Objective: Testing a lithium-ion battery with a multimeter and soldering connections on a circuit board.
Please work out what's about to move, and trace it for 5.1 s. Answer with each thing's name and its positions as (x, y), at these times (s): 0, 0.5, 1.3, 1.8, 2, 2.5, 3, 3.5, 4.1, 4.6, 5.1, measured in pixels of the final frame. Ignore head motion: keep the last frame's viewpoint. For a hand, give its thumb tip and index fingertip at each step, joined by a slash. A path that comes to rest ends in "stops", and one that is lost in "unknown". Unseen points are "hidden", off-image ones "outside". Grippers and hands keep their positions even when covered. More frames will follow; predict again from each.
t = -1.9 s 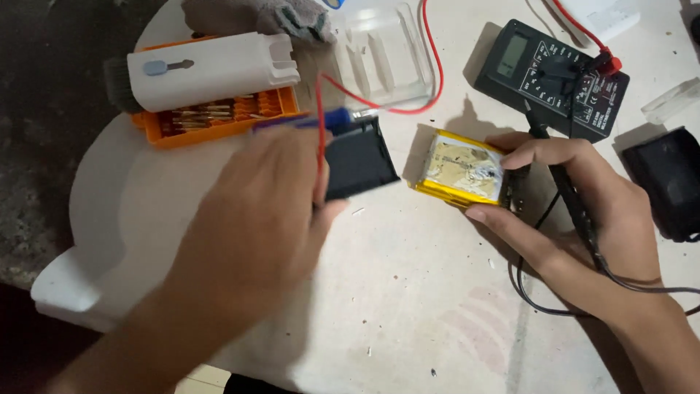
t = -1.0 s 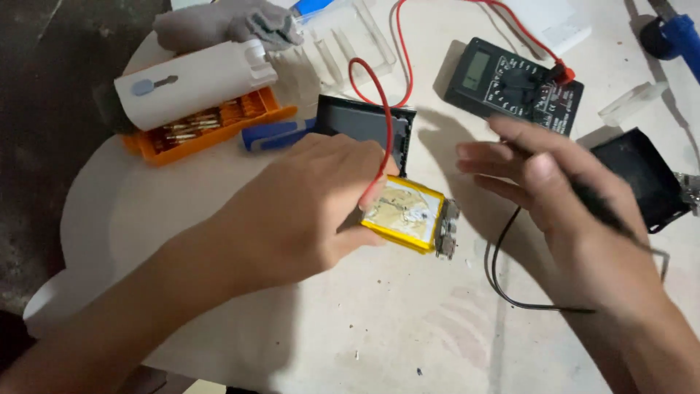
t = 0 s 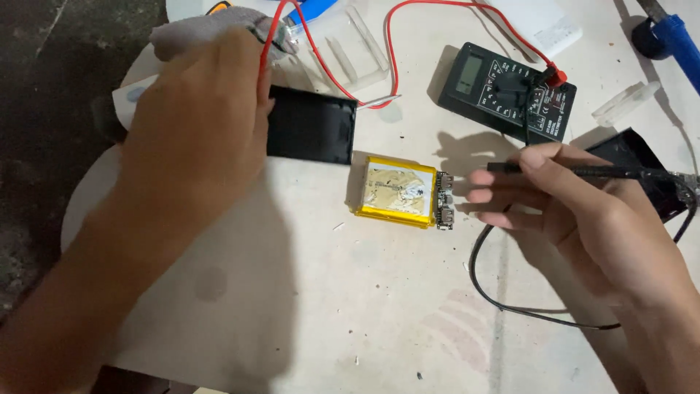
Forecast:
red multimeter probe: (262, 93) (272, 97) (412, 132) (409, 134) (408, 140) (409, 154) (410, 156) (409, 162) (411, 165) (412, 166) (417, 168)
black multimeter probe: (558, 170) (547, 178) (538, 183) (530, 185) stops
left hand: (260, 90)/(249, 83) (255, 86)/(257, 94) (418, 108)/(436, 125) (424, 142)/(426, 140) (426, 144)/(429, 144) (431, 158)/(428, 158) (429, 156)/(425, 168) (430, 163)/(422, 178) (430, 165)/(425, 180) (434, 169)/(427, 172) (437, 176)/(434, 172)
right hand: (527, 155)/(517, 168) (514, 168)/(505, 180) (503, 176)/(497, 191) (495, 173)/(490, 193) (494, 176)/(491, 197) (487, 183)/(483, 200) (487, 186)/(477, 193) (487, 189)/(477, 188) (487, 191)/(464, 185) stops

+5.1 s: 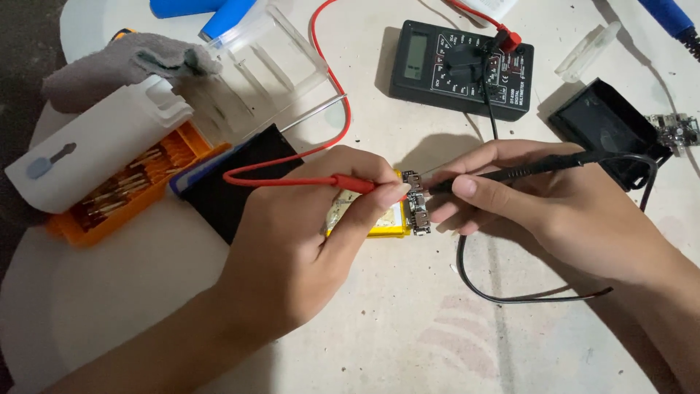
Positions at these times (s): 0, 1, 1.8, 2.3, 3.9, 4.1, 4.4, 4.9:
red multimeter probe: (366, 187) (370, 193) (373, 195) (372, 196) (399, 221) (413, 211) (448, 142) (415, 212)
black multimeter probe: (503, 175) (507, 187) (508, 185) (506, 183) (533, 248) (538, 234) (536, 198) (550, 255)
left hand: (389, 192)/(388, 186) (395, 194)/(395, 195) (395, 197)/(395, 194) (396, 197)/(394, 202) (433, 238)/(427, 197) (328, 382)/(330, 321) unknown
right hand: (456, 184)/(429, 185) (452, 192)/(436, 191) (451, 192)/(434, 188) (451, 190)/(434, 187) (463, 271)/(432, 276) (479, 238)/(442, 249) (516, 172)/(474, 187) (533, 216)/(474, 220)

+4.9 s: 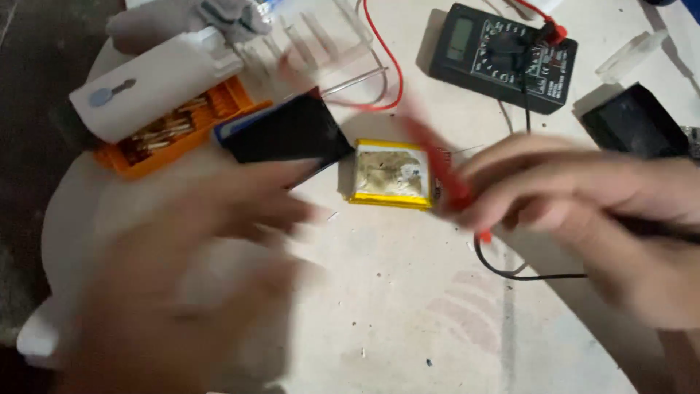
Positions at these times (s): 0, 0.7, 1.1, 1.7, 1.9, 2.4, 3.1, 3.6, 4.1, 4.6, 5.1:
yellow lithium battery with circuit board: (396, 174) (396, 174) (396, 174) (396, 174) (396, 174) (395, 186) (396, 197) (386, 198) (395, 196) stops
flat black plastic cover: (290, 137) (290, 137) (264, 147) (247, 164) (256, 154) stops
red multimeter probe: (443, 170) (275, 145) (268, 141) (347, 167) (329, 148) (367, 165) (371, 121) (347, 153) (341, 152) stops
black multimeter probe: (569, 217) (570, 247) (533, 184) (518, 123) (516, 119) (531, 140) (547, 132) (546, 133) (538, 137) (531, 139) (532, 141)
left hand: (353, 285)/(340, 171) (299, 159)/(302, 124) (339, 216)/(305, 139) (376, 240)/(325, 197) (382, 234)/(323, 196) (385, 231)/(359, 177) (369, 231)/(359, 152) (361, 237)/(350, 189) (382, 191)/(347, 185) (383, 192)/(365, 174) (383, 193)/(375, 165)
right hand: (559, 176)/(498, 184) (540, 160)/(536, 183) (506, 199)/(536, 210) (547, 157)/(531, 131) (542, 125)/(516, 102) (547, 144)/(530, 128) (531, 121)/(520, 131) (517, 138)/(493, 131) (499, 147)/(486, 146) (497, 152)/(483, 150) (496, 156)/(484, 153)

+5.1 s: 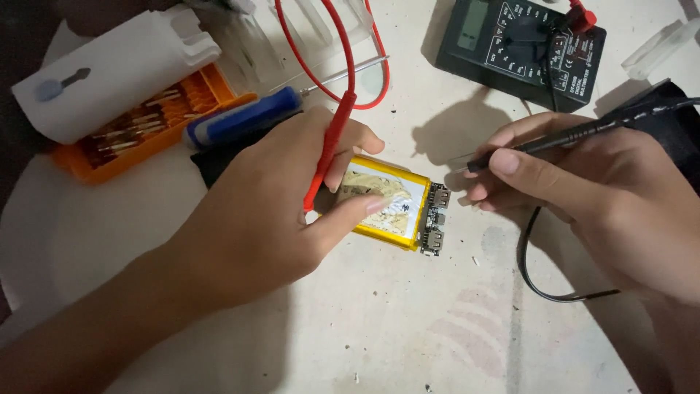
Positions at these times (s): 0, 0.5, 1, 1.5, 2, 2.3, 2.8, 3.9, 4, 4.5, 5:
yellow lithium battery with circuit board: (388, 204) (385, 206) (385, 202) (384, 195) (405, 204) stops
red multimeter probe: (329, 151) (351, 169) (342, 166) (333, 156) (379, 95) (379, 155) (378, 181) (384, 191) stops
black multimeter probe: (545, 143) (540, 147) (541, 146) (537, 147) (533, 150) (531, 157) (538, 172) (539, 163) stops
left hand: (375, 201)/(366, 169) (384, 251)/(367, 189) (384, 258)/(345, 195) (395, 269)/(339, 184) (399, 100)/(428, 122) (411, 164)/(416, 159) (407, 183)/(406, 174) (410, 190)/(415, 179) (411, 192)/(416, 179) (420, 194)/(414, 183) (420, 194)/(413, 187)
right hand: (503, 159)/(489, 155) (496, 158)/(479, 160) (496, 159)/(471, 167) (482, 162)/(462, 166) (479, 165)/(463, 166) (474, 177)/(458, 176) (466, 188)/(448, 178) (466, 182)/(455, 169) stops

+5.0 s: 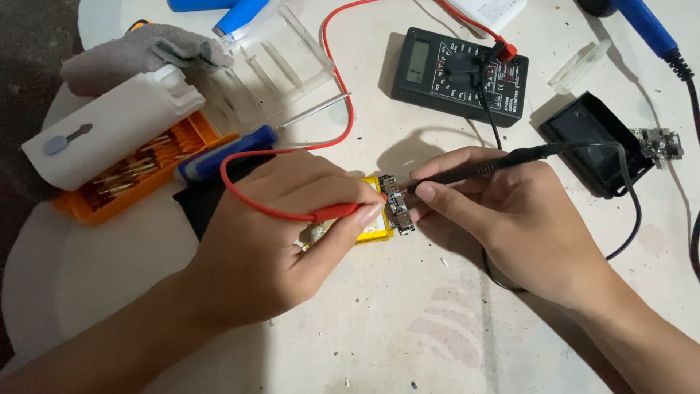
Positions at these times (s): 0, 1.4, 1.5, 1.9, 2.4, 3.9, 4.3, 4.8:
black multimeter probe: (478, 170) (475, 168) (475, 168) (477, 168) (478, 169) (481, 168) (485, 180) (487, 183)

